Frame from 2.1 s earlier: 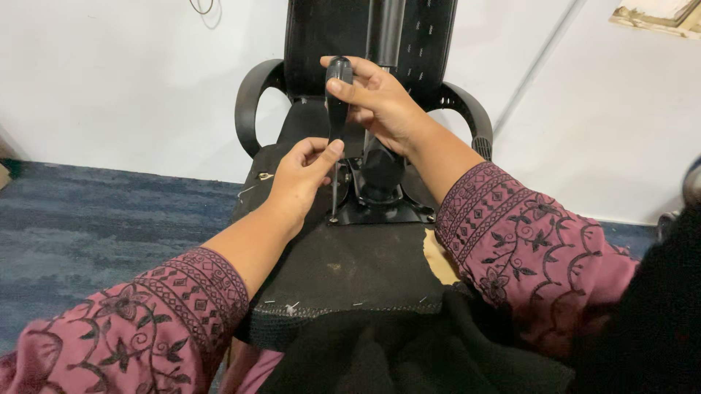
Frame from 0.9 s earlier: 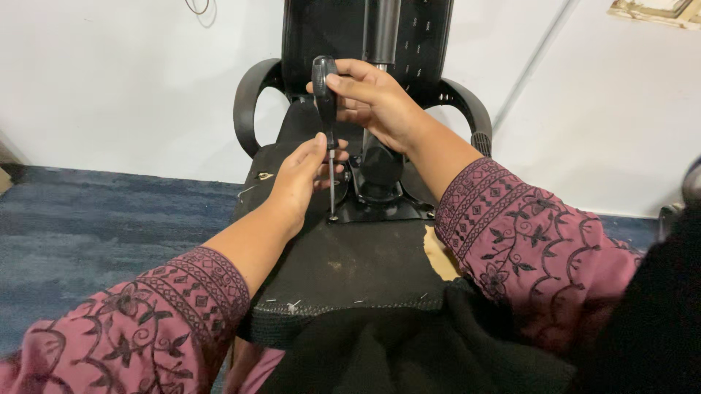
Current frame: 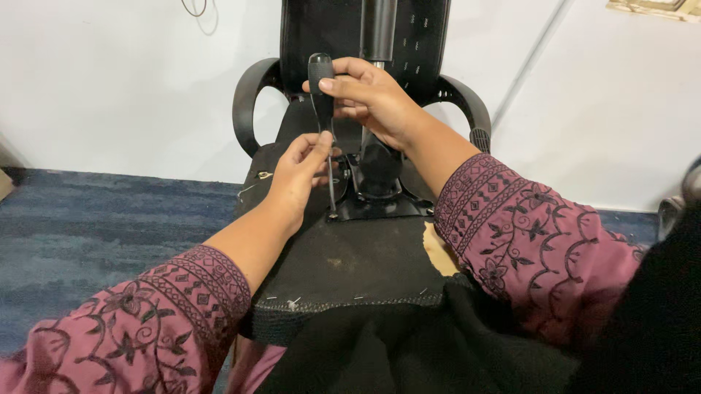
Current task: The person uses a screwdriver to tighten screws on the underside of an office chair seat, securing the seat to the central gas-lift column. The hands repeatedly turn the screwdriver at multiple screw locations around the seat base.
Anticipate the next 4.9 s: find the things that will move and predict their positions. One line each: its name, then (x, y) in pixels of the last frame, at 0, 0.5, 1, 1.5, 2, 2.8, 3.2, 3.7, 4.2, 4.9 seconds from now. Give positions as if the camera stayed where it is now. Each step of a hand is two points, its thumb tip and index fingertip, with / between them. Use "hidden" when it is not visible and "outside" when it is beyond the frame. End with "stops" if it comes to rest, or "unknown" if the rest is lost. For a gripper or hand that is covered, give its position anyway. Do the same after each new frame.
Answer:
left hand: (328, 135)/(333, 144) (331, 136)/(337, 148) (312, 129)/(343, 141) (327, 134)/(343, 146) (314, 132)/(335, 141) (320, 129)/(348, 142) (331, 139)/(333, 143) (332, 142)/(342, 142) (324, 207)/(332, 192) (335, 220)/(330, 215)
right hand: (326, 83)/(317, 74) (323, 87)/(314, 72) (329, 81)/(316, 74) (326, 82)/(318, 72) (332, 76)/(318, 71) (336, 72)/(318, 68) (333, 75)/(324, 70) (335, 78)/(326, 61) (338, 73)/(337, 61) (332, 76)/(331, 63)

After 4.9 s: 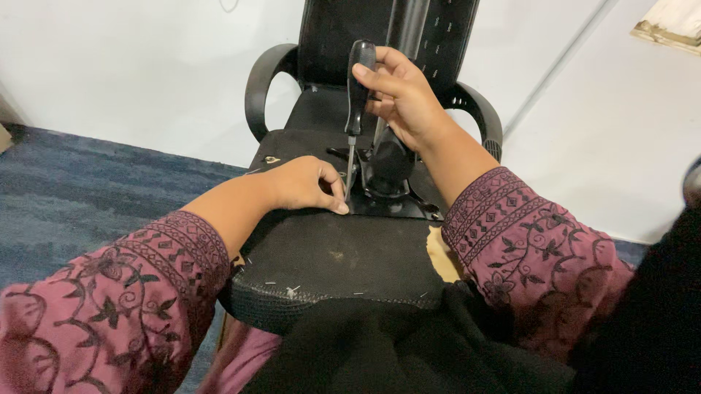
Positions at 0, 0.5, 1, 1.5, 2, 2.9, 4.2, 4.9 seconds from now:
left hand: (342, 215)/(337, 208) (354, 213)/(339, 200) (338, 214)/(344, 209) (342, 216)/(342, 212) (347, 192)/(349, 196) (353, 187)/(351, 187) (348, 129)/(352, 127) (357, 131)/(346, 133)
right hand: (358, 69)/(357, 55) (359, 72)/(359, 60) (359, 74)/(359, 62) (356, 77)/(357, 64) (356, 80)/(362, 65) (350, 76)/(354, 64) (352, 71)/(348, 56) (349, 76)/(344, 59)

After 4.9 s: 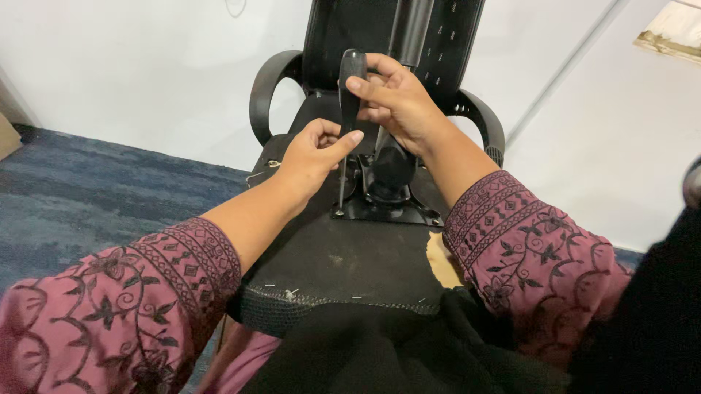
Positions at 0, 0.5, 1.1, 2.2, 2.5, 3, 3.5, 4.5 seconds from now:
left hand: (359, 134)/(349, 135) (356, 134)/(347, 139) (360, 136)/(350, 141) (349, 136)/(350, 140) (336, 128)/(354, 138) (344, 130)/(352, 141) (330, 121)/(359, 140) (352, 135)/(357, 146)
right hand: (352, 80)/(347, 64) (354, 80)/(348, 66) (352, 84)/(348, 69) (354, 82)/(351, 66) (359, 85)/(356, 62) (353, 89)/(351, 66) (351, 86)/(347, 65) (343, 101)/(342, 78)

